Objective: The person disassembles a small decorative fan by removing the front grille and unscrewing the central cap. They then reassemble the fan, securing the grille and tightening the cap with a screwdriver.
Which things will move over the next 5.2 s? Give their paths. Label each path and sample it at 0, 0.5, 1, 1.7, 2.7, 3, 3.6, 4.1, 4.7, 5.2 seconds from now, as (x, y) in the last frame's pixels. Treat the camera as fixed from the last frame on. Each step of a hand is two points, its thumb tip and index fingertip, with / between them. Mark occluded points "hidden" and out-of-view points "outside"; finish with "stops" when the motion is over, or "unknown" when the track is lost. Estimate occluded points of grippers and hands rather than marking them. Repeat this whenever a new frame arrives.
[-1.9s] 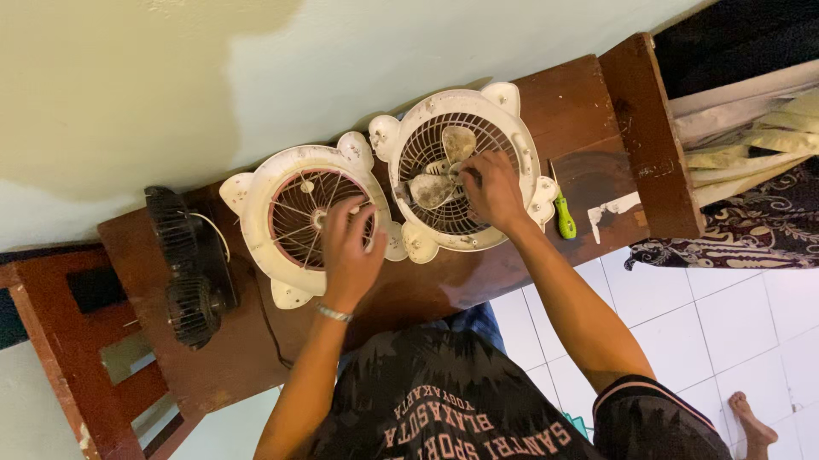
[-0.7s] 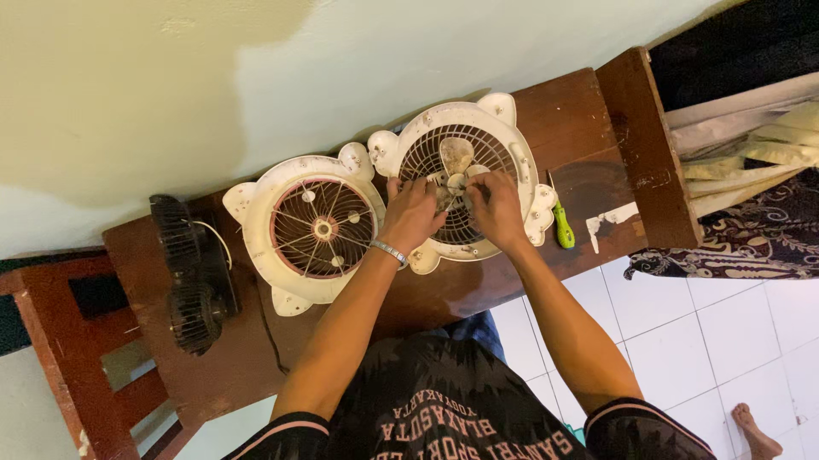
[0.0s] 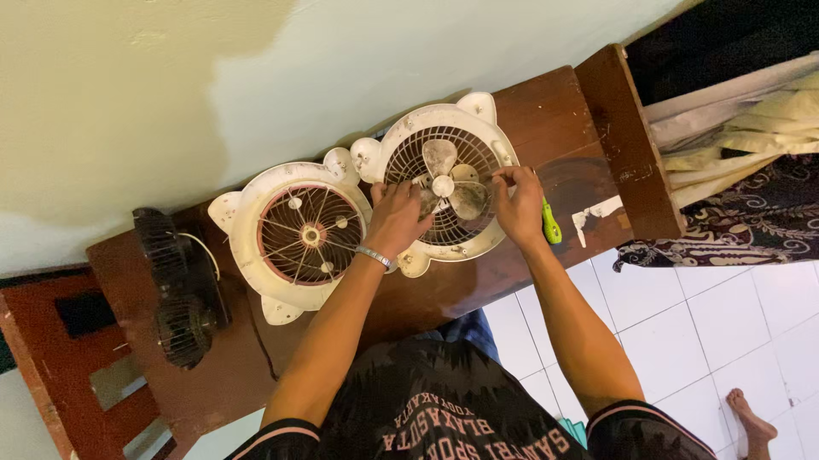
dusty three-blade fan propeller: (443, 187) (442, 186) (447, 184) (450, 191) (461, 189) stops
small dark screw: (494, 178) (520, 171) (519, 194) (516, 206) (554, 191) hidden hidden hidden hidden hidden
left hand: (432, 218)/(415, 191) (430, 218)/(412, 189) (435, 217)/(416, 187) (451, 217)/(421, 197) (470, 204)/(427, 198) (464, 208)/(421, 201) (465, 215)/(426, 205) stops
right hand: (497, 181)/(498, 176) (531, 173)/(533, 171) (526, 198)/(526, 194) (524, 211)/(525, 206) (563, 197)/(559, 194) (570, 201)/(568, 197) (547, 198)/(549, 191) (541, 199)/(542, 190) (538, 200)/(541, 187) (550, 184)/(554, 172)

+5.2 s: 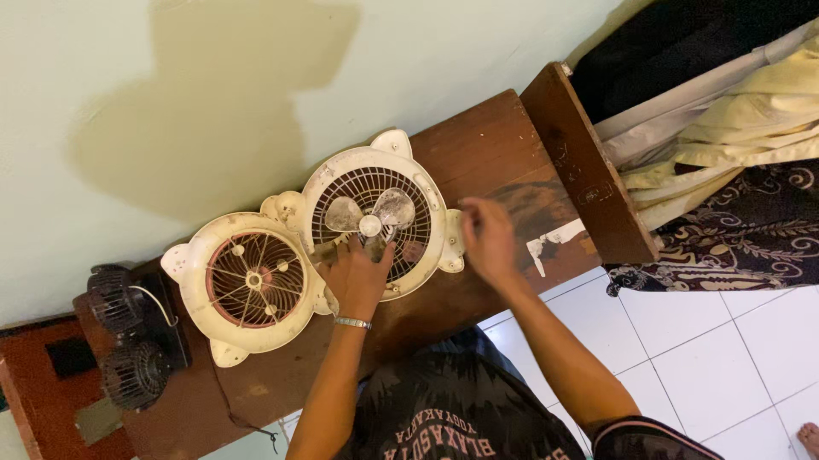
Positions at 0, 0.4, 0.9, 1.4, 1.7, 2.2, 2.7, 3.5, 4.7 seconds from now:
small dark screw: hidden hidden hidden hidden (425, 239) (477, 225) hidden hidden hidden
left hand: (391, 245)/(354, 238) (393, 244)/(357, 244) (394, 245)/(358, 244) (397, 243)/(360, 248) (397, 243)/(361, 248) (395, 242)/(359, 245) (393, 241)/(357, 242) (329, 285)/(317, 276) (256, 309)/(242, 304)
right hand: (464, 214)/(466, 201) (400, 231)/(413, 216) (399, 228)/(405, 237) (414, 235)/(415, 243) (426, 235)/(426, 239) (484, 215)/(482, 221) (498, 219)/(500, 219) (475, 240)/(479, 229) (405, 262)/(411, 249)

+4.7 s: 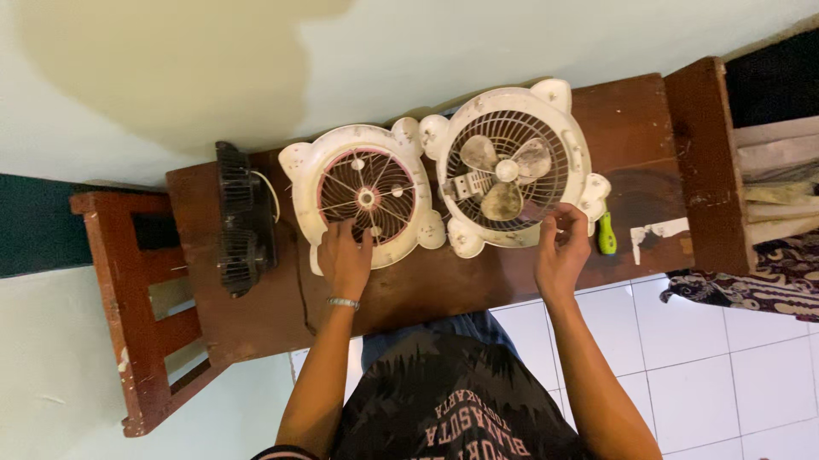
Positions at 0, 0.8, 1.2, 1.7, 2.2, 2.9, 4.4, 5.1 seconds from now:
white cat-shaped fan cover with pink grille: (366, 198) (363, 200) (369, 193) (392, 189) (401, 190) (424, 196) hidden hidden
left hand: (368, 230)/(353, 222) (374, 216)/(356, 216) (373, 212)/(361, 204) (389, 211)/(381, 197) (398, 213)/(389, 197) (412, 218)/(404, 202) unknown
right hand: (548, 218)/(556, 206) (504, 227)/(510, 214) (481, 208)/(468, 201) (451, 180)/(431, 171) (471, 192)/(454, 175) (479, 229)/(469, 218) (581, 202)/(592, 170) (587, 193)/(602, 162)

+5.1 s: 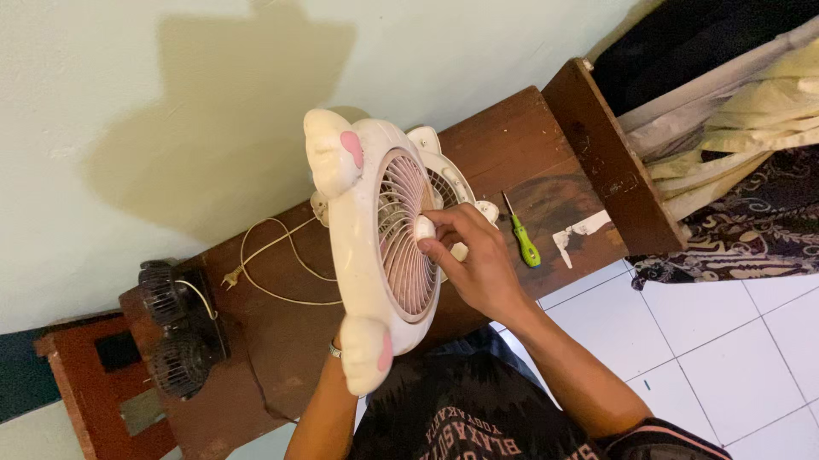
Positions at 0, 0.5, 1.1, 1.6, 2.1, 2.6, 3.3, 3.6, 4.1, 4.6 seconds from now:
round white central cap: (424, 230) (417, 224) (408, 228) (404, 230) (397, 237) (393, 236) (383, 237) (385, 237) (390, 230) (398, 233)
right hand: (421, 246)/(426, 215) (428, 247)/(426, 232) (411, 251)/(397, 211) (403, 244)/(401, 215) (396, 244)/(396, 228) (392, 248)/(395, 229) (392, 258)/(383, 219) (392, 256)/(381, 218) (392, 246)/(388, 214) (400, 252)/(392, 220)

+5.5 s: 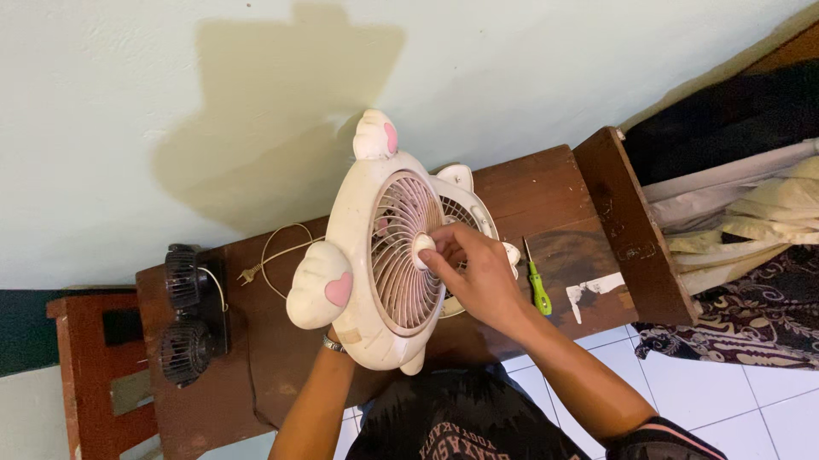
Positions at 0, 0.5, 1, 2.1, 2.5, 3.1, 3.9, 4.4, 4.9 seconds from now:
white cat-shaped fan cover with pink grille: hidden hidden hidden (389, 260) (406, 261) (423, 258) (432, 251) stops
round white central cap: (424, 250) (424, 251) (454, 253) (414, 255) (435, 252) (446, 252) (434, 250) (434, 247) (429, 246)
right hand: (424, 255)/(431, 240) (430, 260)/(431, 237) (454, 261)/(452, 256) (419, 276)/(405, 256) (475, 242)/(471, 228) (503, 227)/(475, 245) (500, 207)/(509, 233) (484, 218)/(498, 203) (425, 258)/(430, 234)

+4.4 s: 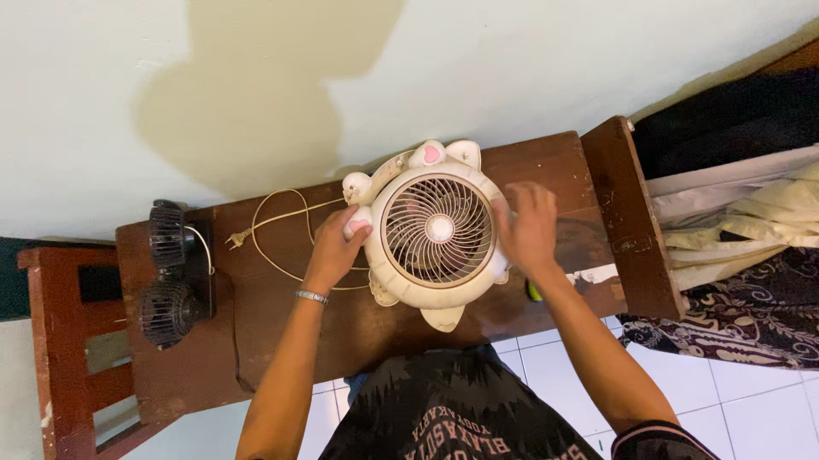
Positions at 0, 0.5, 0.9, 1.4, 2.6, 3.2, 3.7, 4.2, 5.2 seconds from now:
left hand: (369, 229)/(357, 207) (371, 229)/(357, 207) (395, 240)/(380, 211) (413, 247)/(414, 218) (410, 239)/(413, 210) stops
right hand: (495, 202)/(510, 188) (432, 239)/(439, 215) (431, 238)/(444, 214) (435, 241)/(438, 218) (456, 259)/(426, 243) (438, 246)/(438, 219) (431, 242)/(445, 221) (438, 246)/(435, 214) (437, 255)/(431, 211)

